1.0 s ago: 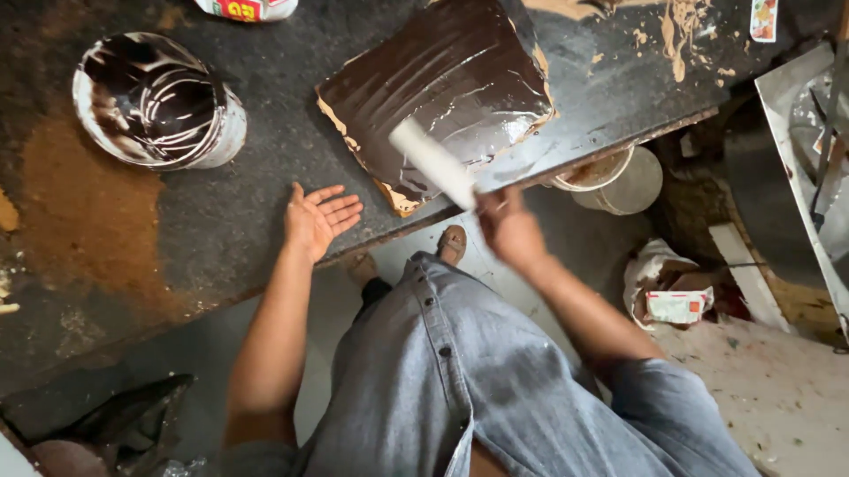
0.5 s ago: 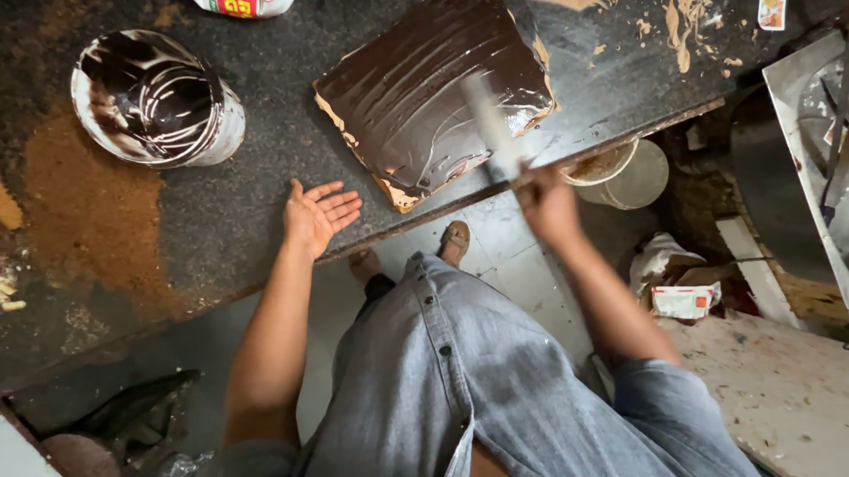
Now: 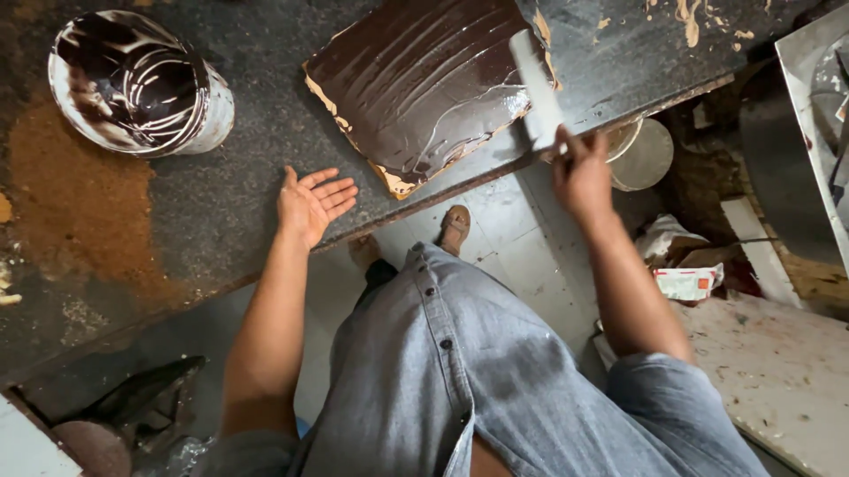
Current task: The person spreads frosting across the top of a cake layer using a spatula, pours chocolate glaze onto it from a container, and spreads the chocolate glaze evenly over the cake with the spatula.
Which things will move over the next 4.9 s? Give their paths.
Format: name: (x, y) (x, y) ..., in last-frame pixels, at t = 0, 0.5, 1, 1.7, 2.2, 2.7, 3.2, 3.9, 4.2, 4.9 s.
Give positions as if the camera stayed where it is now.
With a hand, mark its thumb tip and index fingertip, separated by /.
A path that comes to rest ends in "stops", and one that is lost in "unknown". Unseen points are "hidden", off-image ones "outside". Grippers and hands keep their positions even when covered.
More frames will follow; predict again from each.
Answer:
long metal spatula: (540, 99) (551, 103) (501, 138) (343, 100) (281, 132) (350, 222) (572, 30) outside outside (626, 99)
left hand: (285, 166)/(334, 171) (286, 166)/(335, 171) (283, 168)/(332, 173) (127, 180)/(154, 168) (134, 130)/(147, 143) (134, 126)/(146, 136) (317, 170)/(358, 169) (309, 161)/(350, 168) (306, 159)/(347, 167) (300, 161)/(340, 168)
right hand: (549, 159)/(552, 134) (565, 162)/(564, 135) (544, 185)/(536, 159) (375, 138)/(356, 103) (323, 165)/(298, 131) (398, 213)/(385, 183) (563, 83)/(577, 48) (514, 16)/outside (541, 34)/(540, 19) (659, 144)/(649, 115)

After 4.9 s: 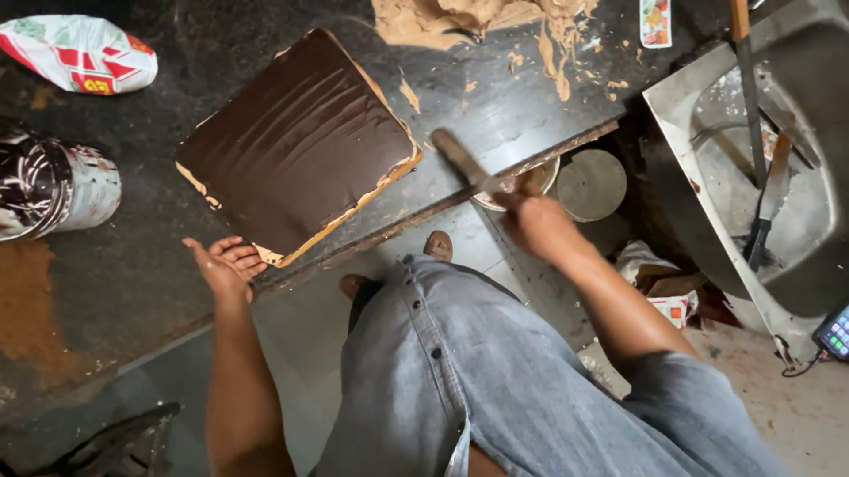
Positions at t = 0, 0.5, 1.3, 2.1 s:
long metal spatula: (475, 172) (484, 155) (431, 132) (462, 121)
right hand: (512, 213)/(499, 187) (504, 209)/(499, 168) (472, 156)/(448, 132) (492, 157)/(477, 129)

